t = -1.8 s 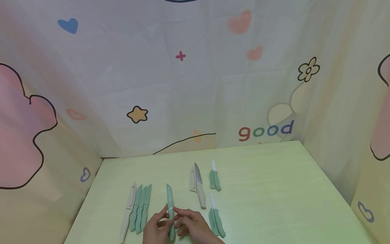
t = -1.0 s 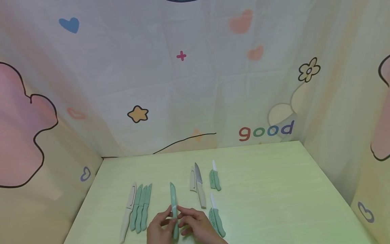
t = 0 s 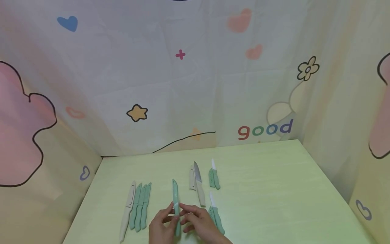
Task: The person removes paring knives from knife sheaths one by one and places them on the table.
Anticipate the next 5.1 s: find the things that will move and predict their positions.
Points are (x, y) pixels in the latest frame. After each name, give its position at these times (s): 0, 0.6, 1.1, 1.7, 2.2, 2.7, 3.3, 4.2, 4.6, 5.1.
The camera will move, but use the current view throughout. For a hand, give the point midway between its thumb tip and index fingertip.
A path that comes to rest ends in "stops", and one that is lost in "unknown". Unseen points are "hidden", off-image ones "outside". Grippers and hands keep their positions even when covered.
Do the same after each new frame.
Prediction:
green-handled paring knife with white blade: (177, 209) (183, 209) (188, 209) (193, 210) (198, 211) (201, 211) (203, 216) stops
green knife sheath: (175, 191) (181, 191) (187, 191) (192, 191) (196, 193) (198, 194) (201, 198) (203, 199) stops
left hand: (178, 203) (185, 203) (190, 203) (195, 205) (199, 207) (199, 204) (201, 194) stops
right hand: (184, 204) (190, 203) (193, 202) (197, 203) (199, 204) (202, 205) (205, 210) (206, 213) stops

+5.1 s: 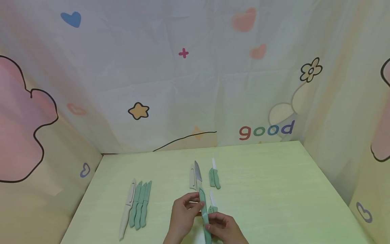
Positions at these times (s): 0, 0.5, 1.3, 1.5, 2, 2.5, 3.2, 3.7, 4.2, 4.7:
green-handled paring knife with white blade: (205, 218) (205, 218) (205, 219) (205, 218) (205, 218) (205, 219) (205, 221) (206, 225) stops
green knife sheath: (203, 200) (202, 199) (201, 198) (201, 197) (200, 196) (200, 195) (199, 194) (197, 192) stops
left hand: (204, 193) (203, 193) (201, 191) (201, 191) (201, 189) (201, 187) (201, 186) (198, 184) stops
right hand: (206, 215) (206, 215) (205, 217) (205, 217) (205, 217) (206, 217) (206, 222) (207, 225) stops

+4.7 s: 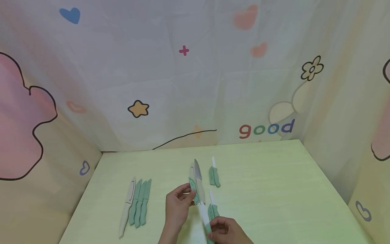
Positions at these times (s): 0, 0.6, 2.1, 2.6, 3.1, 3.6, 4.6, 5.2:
green-handled paring knife with white blade: (207, 225) (209, 221) (204, 213) (199, 212) (194, 214) stops
green knife sheath: (194, 190) (197, 197) (197, 216) (194, 220) (189, 221) stops
left hand: (196, 183) (198, 189) (199, 206) (196, 210) (192, 212) (189, 213) stops
right hand: (208, 223) (209, 221) (205, 207) (199, 205) (195, 208) stops

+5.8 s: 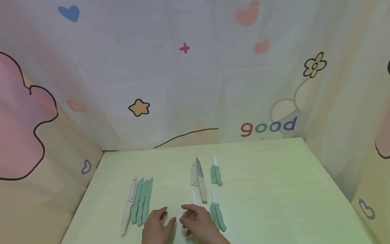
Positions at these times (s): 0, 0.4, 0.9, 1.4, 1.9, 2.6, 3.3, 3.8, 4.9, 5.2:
green-handled paring knife with white blade: (146, 201) (146, 201) (146, 201) (147, 202) (150, 202) (153, 204) (153, 204) (156, 202) (168, 200) (174, 201)
green knife sheath: (149, 188) (149, 188) (149, 188) (150, 188) (151, 189) (155, 191) (150, 189) (154, 186) (166, 184) (172, 184)
left hand: (174, 207) (161, 205) (153, 204) (151, 203) (152, 202) (153, 201) (154, 203) (158, 201) (172, 198) (176, 198)
right hand: (182, 206) (171, 208) (158, 208) (153, 205) (158, 203) (159, 202) (162, 202) (164, 202) (174, 199) (178, 198)

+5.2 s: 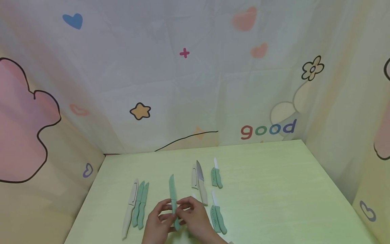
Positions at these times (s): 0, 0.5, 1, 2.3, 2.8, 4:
green-handled paring knife with white blade: (174, 203) (182, 203) (191, 203) (210, 205) (215, 208) (219, 214)
green knife sheath: (172, 186) (180, 186) (189, 186) (210, 189) (214, 191) (217, 198)
left hand: (177, 201) (184, 200) (192, 200) (211, 202) (215, 205) (215, 197)
right hand: (179, 201) (185, 201) (192, 201) (211, 202) (214, 205) (217, 209)

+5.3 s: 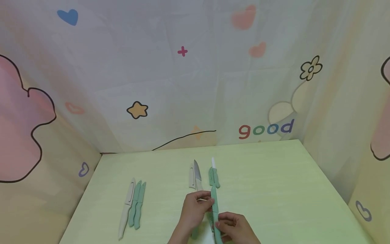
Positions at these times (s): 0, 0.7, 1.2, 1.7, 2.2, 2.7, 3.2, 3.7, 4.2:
green-handled paring knife with white blade: (216, 216) (217, 217) (218, 223) (219, 226) (221, 226) (225, 218) (225, 213) (227, 209) (230, 208)
green knife sheath: (215, 199) (214, 198) (213, 198) (211, 194) (205, 191) (211, 199) (217, 207) (221, 210) (225, 212)
left hand: (214, 192) (213, 191) (213, 190) (209, 188) (205, 186) (210, 192) (216, 200) (220, 203) (225, 205)
right hand: (214, 213) (216, 215) (218, 221) (220, 225) (222, 226) (225, 217) (225, 211) (226, 207) (229, 206)

